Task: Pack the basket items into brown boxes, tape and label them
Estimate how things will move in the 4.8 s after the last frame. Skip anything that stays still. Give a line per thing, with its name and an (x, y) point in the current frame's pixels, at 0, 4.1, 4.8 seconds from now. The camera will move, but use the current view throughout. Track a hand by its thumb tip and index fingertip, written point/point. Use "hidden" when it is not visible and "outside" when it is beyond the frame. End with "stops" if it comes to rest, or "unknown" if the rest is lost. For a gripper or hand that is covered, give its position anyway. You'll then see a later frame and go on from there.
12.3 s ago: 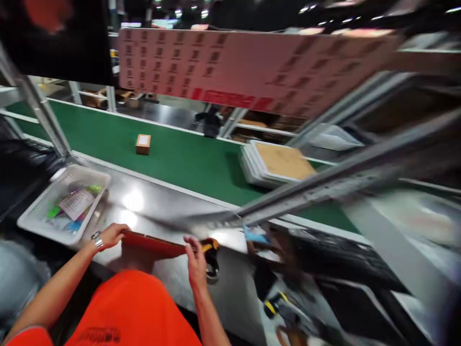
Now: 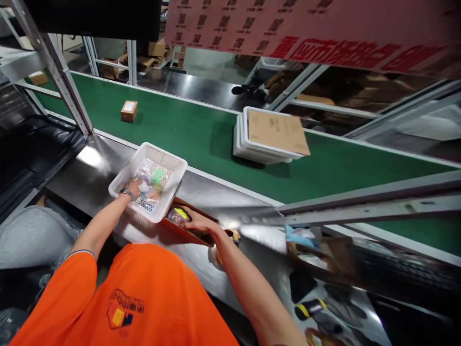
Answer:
pink and green bagged items: (142, 180) (138, 200) (137, 207)
light green bagged item: (158, 177) (146, 174) (161, 170)
left hand: (138, 193)/(140, 186) (139, 204)/(139, 195) (140, 211)/(139, 202)
right hand: (180, 225)/(174, 208) (147, 182)/(144, 175) (160, 176)/(155, 168)

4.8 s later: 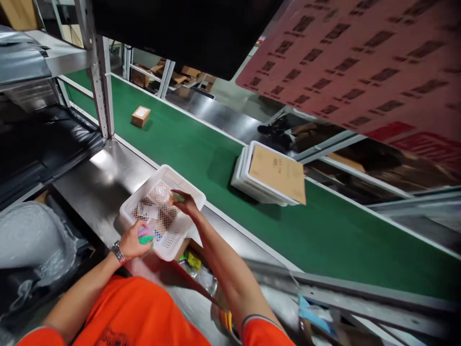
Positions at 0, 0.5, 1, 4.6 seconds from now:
pink and green bagged items: (145, 235) (131, 250) (203, 264) hidden
light green bagged item: (177, 198) (162, 194) (216, 282) hidden
left hand: (148, 242)/(148, 230) (135, 254)/(131, 242) (194, 263)/(200, 258) unknown
right hand: (174, 203)/(169, 192) (158, 194)/(154, 188) (212, 286)/(205, 264) (196, 284)/(211, 271)

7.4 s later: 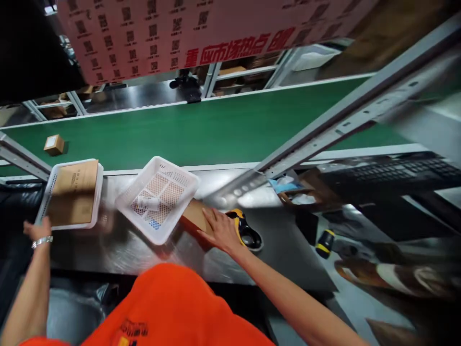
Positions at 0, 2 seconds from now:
brown cardboard packing box: (202, 223) (207, 238)
yellow and black tape dispenser: (243, 230) (256, 231)
stack of white baskets with cardboard on top: (72, 194) (65, 206)
left hand: (57, 210)/(41, 206) (198, 225)/(192, 223)
right hand: (200, 227)/(202, 209) (258, 231)/(255, 220)

